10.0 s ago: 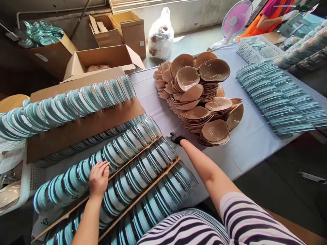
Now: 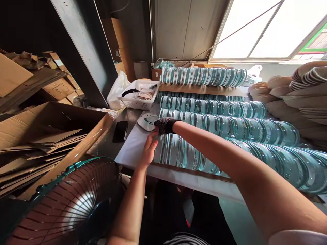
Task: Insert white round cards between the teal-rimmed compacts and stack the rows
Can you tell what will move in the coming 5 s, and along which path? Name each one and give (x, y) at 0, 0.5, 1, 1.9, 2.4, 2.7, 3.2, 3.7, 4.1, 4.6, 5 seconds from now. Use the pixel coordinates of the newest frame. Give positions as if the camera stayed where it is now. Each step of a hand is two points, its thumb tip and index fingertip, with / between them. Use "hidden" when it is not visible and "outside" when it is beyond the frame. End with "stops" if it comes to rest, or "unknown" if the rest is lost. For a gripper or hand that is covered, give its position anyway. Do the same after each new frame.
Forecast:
left hand: (156, 140)/(158, 133) (155, 137)/(157, 133) (170, 145)/(172, 138) (178, 146)/(180, 139) (185, 148)/(186, 139) (186, 148)/(186, 139) (198, 153)/(200, 141) (204, 154)/(203, 142) (203, 154)/(202, 142) (203, 153)/(201, 141) (220, 161)/(217, 144)
right hand: (161, 132)/(159, 130) (156, 166)/(154, 167) (177, 133)/(173, 128) (191, 146)/(188, 139) (189, 135)/(184, 133) (188, 165)/(184, 161) (212, 144)/(208, 136) (204, 137)/(195, 134) (203, 138)/(199, 138) (204, 174)/(196, 170) (227, 146)/(222, 138)

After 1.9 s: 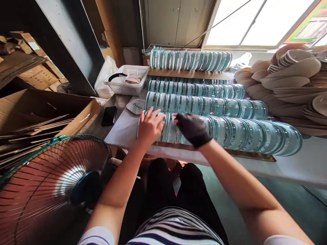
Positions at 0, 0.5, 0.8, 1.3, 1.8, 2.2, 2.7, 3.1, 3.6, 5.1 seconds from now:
left hand: (162, 123)/(165, 116) (169, 124)/(171, 117) (170, 123)/(171, 116) (180, 127)/(182, 117) (185, 128)/(185, 118) (185, 128)/(185, 118) (185, 127)/(184, 118) (198, 132)/(198, 119) (201, 132)/(200, 120) (214, 134)/(214, 123)
right hand: (174, 122)/(173, 117) (174, 115)/(170, 113) (172, 139)/(169, 137) (193, 119)/(191, 114) (188, 116)/(181, 114) (187, 117)/(184, 117) (186, 146)/(180, 145) (205, 120)/(203, 115) (205, 125)/(200, 125) (214, 155)/(208, 153)

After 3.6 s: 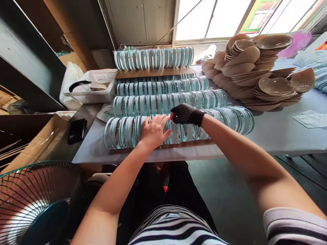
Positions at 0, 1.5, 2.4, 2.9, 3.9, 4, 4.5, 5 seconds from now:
left hand: (170, 129)/(168, 117) (183, 128)/(182, 117) (199, 128)/(196, 114) (200, 127)/(199, 114) (211, 131)/(211, 116) (211, 132)/(211, 117) (226, 128)/(223, 112) (226, 129)/(223, 114)
right hand: (174, 121)/(171, 122) (188, 148)/(184, 147) (202, 114)/(197, 115) (206, 140)/(201, 138) (218, 139)/(215, 139) (215, 146)/(211, 145) (223, 110)/(216, 104) (230, 113)/(224, 113)

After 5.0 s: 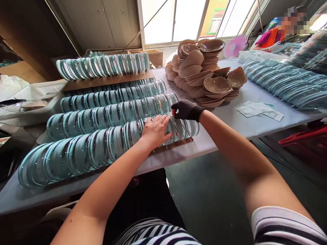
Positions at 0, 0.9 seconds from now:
left hand: (172, 133)/(170, 117) (184, 131)/(184, 116)
right hand: (176, 115)/(173, 115) (183, 111)/(177, 110)

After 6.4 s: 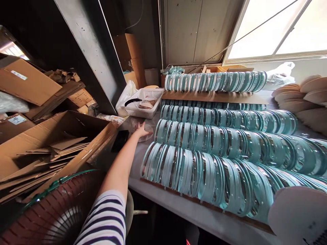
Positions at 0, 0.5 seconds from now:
left hand: (151, 133)/(145, 123) (143, 119)/(136, 113)

